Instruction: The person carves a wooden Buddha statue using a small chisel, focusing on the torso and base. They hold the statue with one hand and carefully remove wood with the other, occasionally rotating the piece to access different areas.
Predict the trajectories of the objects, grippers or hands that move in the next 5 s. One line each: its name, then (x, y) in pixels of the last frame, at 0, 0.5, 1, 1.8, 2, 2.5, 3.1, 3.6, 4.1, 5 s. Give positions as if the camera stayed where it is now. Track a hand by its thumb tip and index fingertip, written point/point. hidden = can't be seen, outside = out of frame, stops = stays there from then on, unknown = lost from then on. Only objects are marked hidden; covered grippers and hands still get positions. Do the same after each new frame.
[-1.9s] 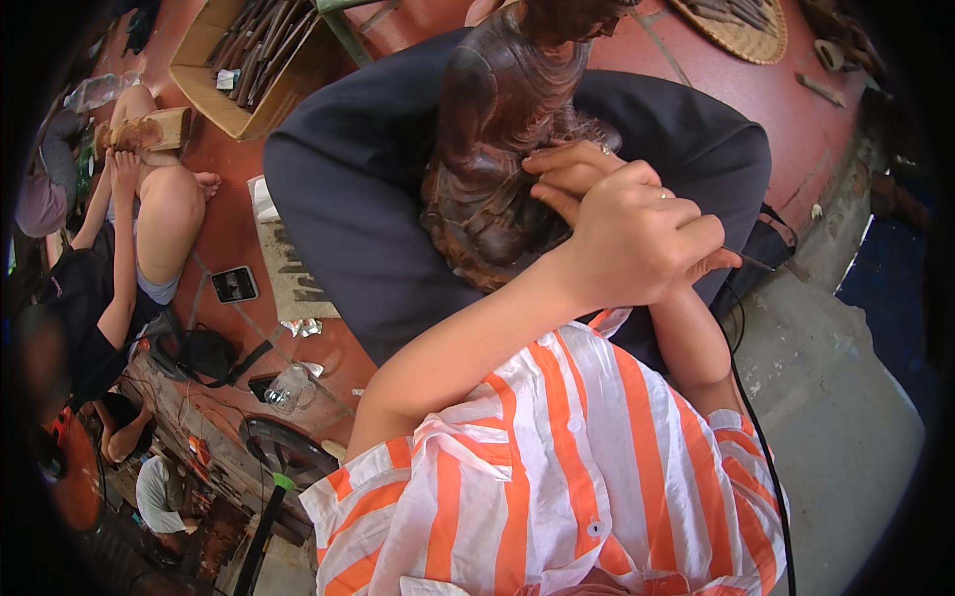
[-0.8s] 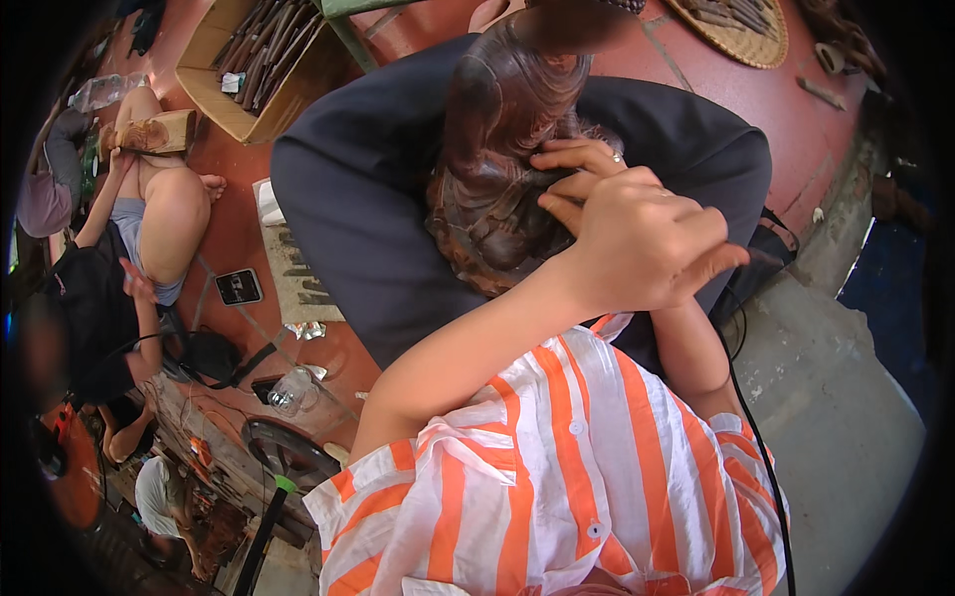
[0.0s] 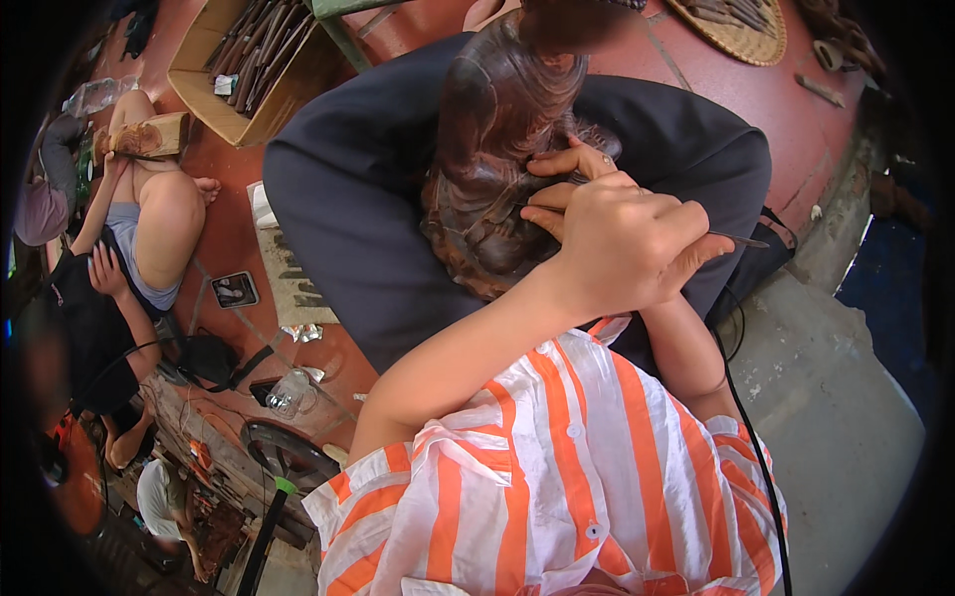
thin metal chisel: (645, 215) (665, 209) (640, 191) (637, 194) (638, 179) (634, 183) (644, 189) (648, 195) (673, 200) (607, 294)
left hand: (732, 264)/(676, 243) (749, 247)/(695, 227) (727, 220)/(675, 216) (726, 204)/(682, 202) (721, 176)/(682, 173) (717, 181)/(672, 187) (728, 190)/(684, 188) (728, 211)/(692, 200) (762, 227)/(721, 207) (687, 378)/(633, 327)
right hand: (540, 213)/(537, 198) (539, 187)/(545, 175) (530, 213)/(531, 204) (523, 228)/(533, 209) (528, 222)/(537, 205) (525, 227)/(533, 210) (531, 216)/(535, 199) (539, 206)/(544, 190) (555, 178)/(557, 166) (516, 236)/(514, 224)

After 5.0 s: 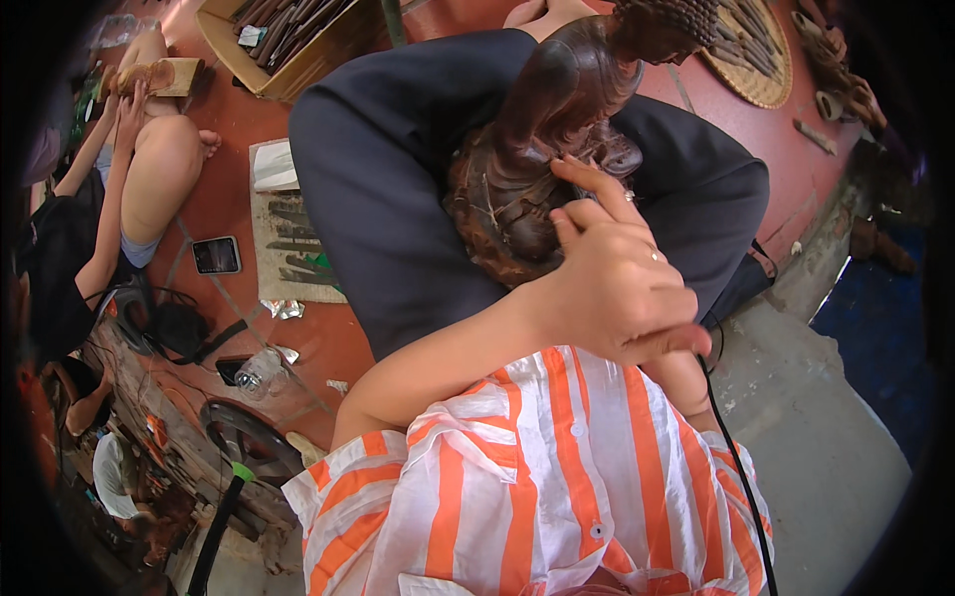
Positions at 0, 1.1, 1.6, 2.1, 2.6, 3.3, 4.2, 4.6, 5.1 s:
dark wooden Buddha statue: (549, 137) (558, 138) (551, 125) (544, 120) (545, 122) (549, 120) (549, 124) (557, 123) (562, 120)
thin metal chisel: (634, 280) (680, 281) (700, 232) (679, 201) (679, 200) (684, 202) (649, 243) (653, 265) (659, 235)
left hand: (706, 358)/(654, 313) (739, 363)/(700, 313) (769, 273)/(777, 237) (758, 219)/(713, 207) (764, 229)/(714, 213) (772, 234)/(724, 221) (718, 316)/(687, 295) (731, 313)/(695, 294) (757, 297)/(708, 275)
right hand: (550, 219)/(547, 209) (603, 233)/(601, 205) (608, 229)/(601, 191) (572, 209)/(568, 176) (571, 211)/(570, 181) (580, 217)/(582, 191) (570, 228)/(574, 211) (576, 231)/(582, 210) (597, 230)/(586, 195)

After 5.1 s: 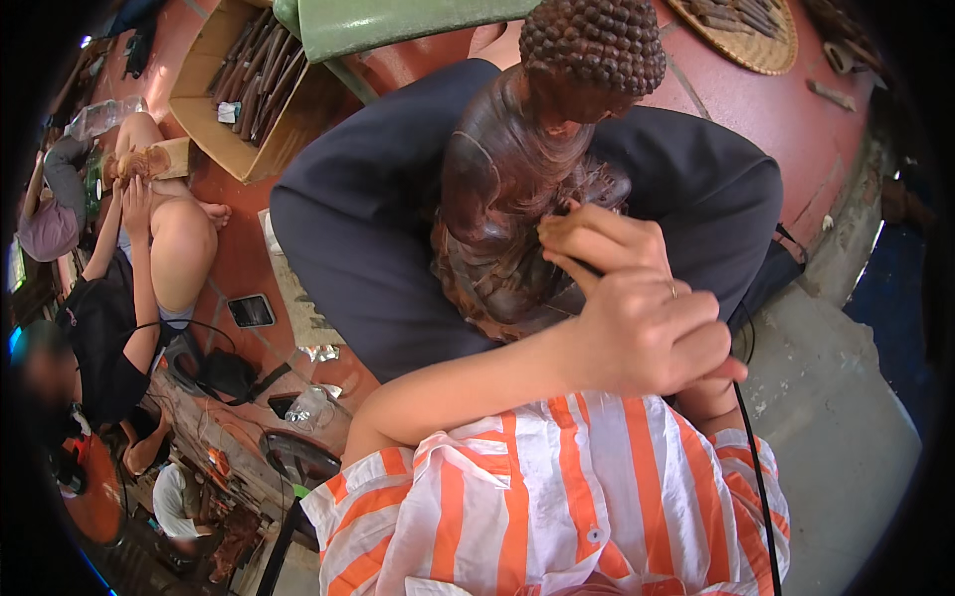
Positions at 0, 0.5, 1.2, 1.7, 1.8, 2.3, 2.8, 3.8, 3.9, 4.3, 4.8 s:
thin metal chisel: (634, 298) (639, 282) (637, 316) (622, 320) (620, 340) (625, 327) (611, 314) (607, 308) (612, 328) (611, 295) (612, 305)
left hand: (745, 363)/(691, 337) (741, 370)/(700, 335) (733, 389)/(693, 361) (696, 402)/(673, 376) (698, 404)/(677, 383) (706, 402)/(670, 375) (686, 400)/(662, 371) (693, 408)/(661, 383) (691, 412)/(662, 386) (698, 398)/(674, 368) (695, 403)/(672, 378)
right hand: (567, 298)/(561, 252) (575, 317)/(562, 228) (555, 284)/(570, 264) (551, 274)/(568, 264) (550, 281)/(565, 272) (565, 282)/(564, 270) (559, 264)/(563, 257) (555, 282)/(560, 267) (554, 283)/(563, 267) (559, 275)/(572, 253) (557, 278)/(569, 259)

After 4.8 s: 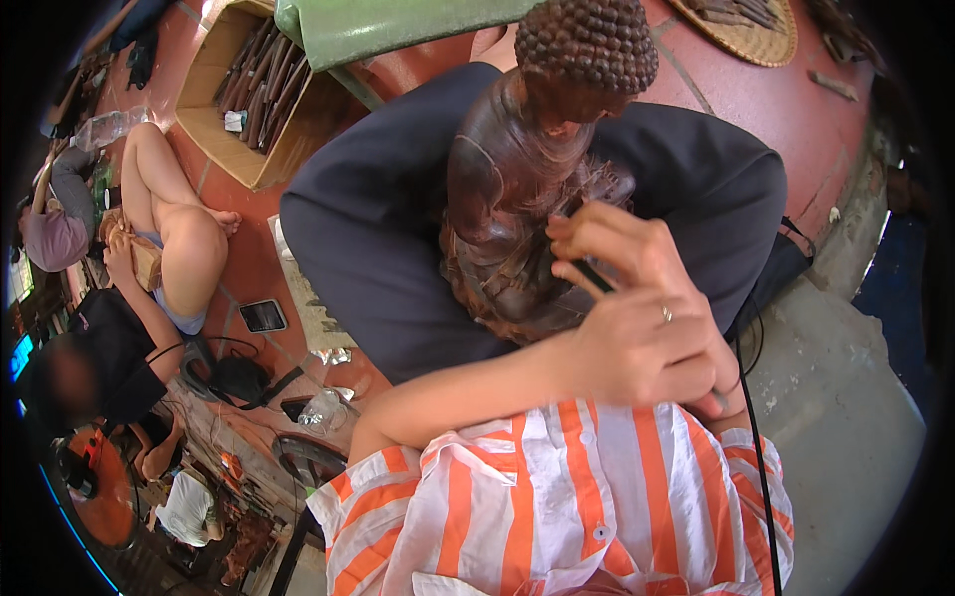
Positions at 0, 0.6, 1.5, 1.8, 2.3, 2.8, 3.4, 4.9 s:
dark wooden Buddha statue: (530, 176) (527, 172) (524, 174) (527, 179) (504, 172) (508, 174) stops
thin metal chisel: (618, 301) (620, 315) (649, 324) (694, 315) (652, 216) (650, 212) (651, 223) (664, 193)
left hand: (702, 397)/(679, 372) (691, 410)/(670, 381) (732, 414)/(703, 382) (764, 349)/(772, 318) (750, 207)/(704, 218) (754, 214)/(712, 218) (753, 212)/(708, 221) (758, 192)/(717, 196)
right hand: (563, 276)/(574, 257) (554, 277)/(566, 254) (568, 306)/(571, 282) (600, 315)/(606, 296) (541, 247)/(543, 231) (544, 239)/(548, 224) (542, 245)/(548, 229) (548, 224)/(559, 212)

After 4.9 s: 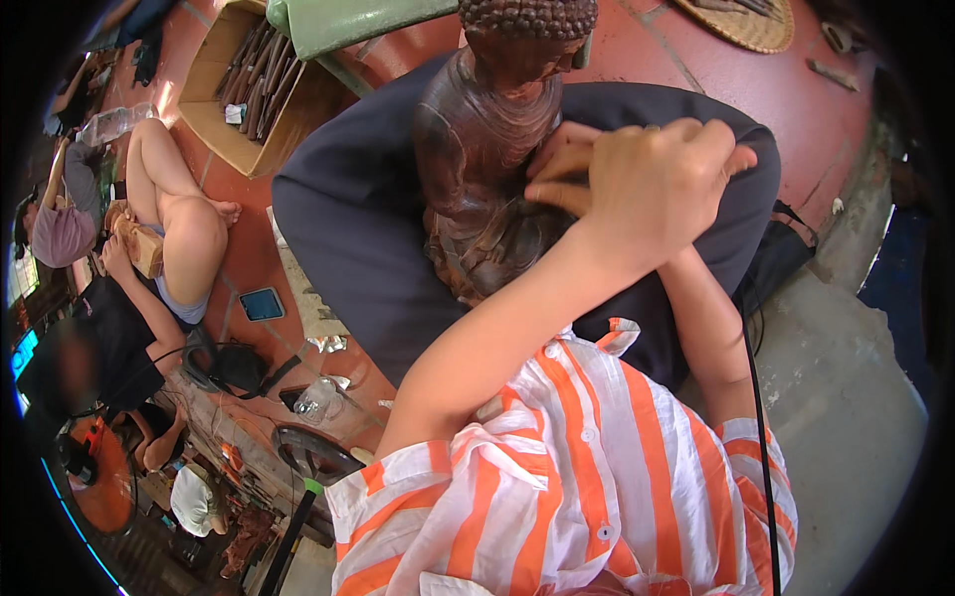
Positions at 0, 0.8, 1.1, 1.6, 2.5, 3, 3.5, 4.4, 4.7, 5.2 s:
thin metal chisel: (645, 164) (631, 171) (630, 146) (621, 141) (627, 156) (659, 339) (657, 222) (640, 180) (640, 173) (637, 161)
left hand: (743, 158)/(700, 163) (734, 140)/(685, 156) (726, 107)/(682, 128) (715, 96)/(678, 119) (725, 125)/(682, 143) (730, 383)/(720, 371) (758, 261)/(713, 247) (756, 197)/(693, 194) (757, 197)/(695, 191) (755, 175)/(695, 173)
right hand: (529, 201)/(541, 190) (533, 216)/(542, 201) (537, 207)/(546, 192) (539, 200)/(547, 185) (533, 201)/(539, 185) (594, 329)/(604, 309) (531, 240)/(520, 210) (524, 206)/(514, 185) (527, 201)/(517, 182) (529, 181)/(522, 165)

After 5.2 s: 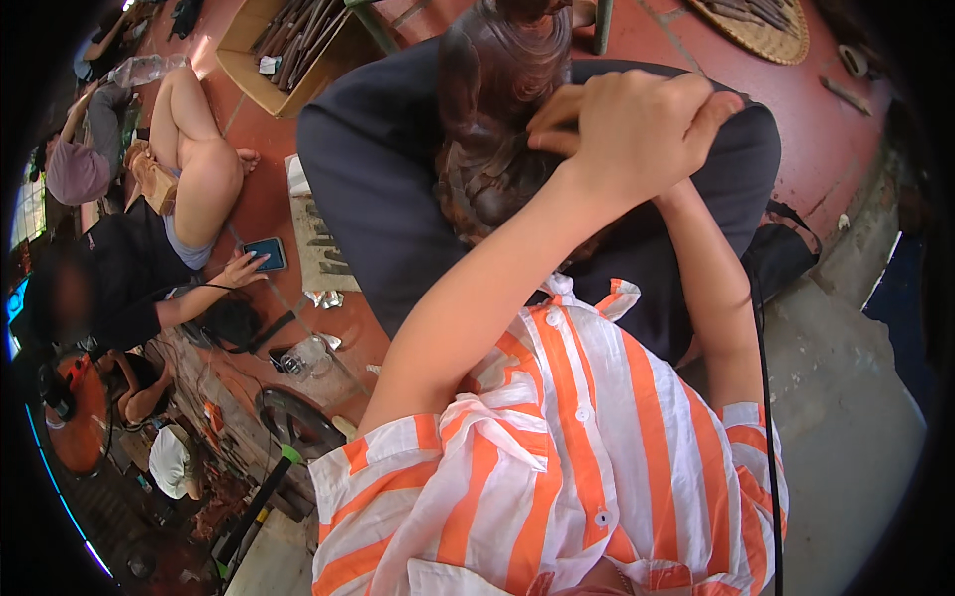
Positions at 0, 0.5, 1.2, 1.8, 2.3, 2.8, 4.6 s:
thin metal chisel: (639, 113) (633, 156) (606, 134) (612, 134) (618, 134) (622, 147) (614, 140)
left hand: (744, 121)/(691, 125) (751, 178)/(686, 168) (710, 116)/(664, 132) (716, 138)/(667, 135) (727, 145)/(676, 139) (729, 169)/(677, 155) (719, 153)/(666, 148)
right hand: (539, 131)/(534, 118) (518, 155)/(527, 139) (524, 140)/(532, 117) (517, 149)/(526, 132) (524, 145)/(530, 127) (525, 150)/(531, 134) (521, 150)/(529, 138)

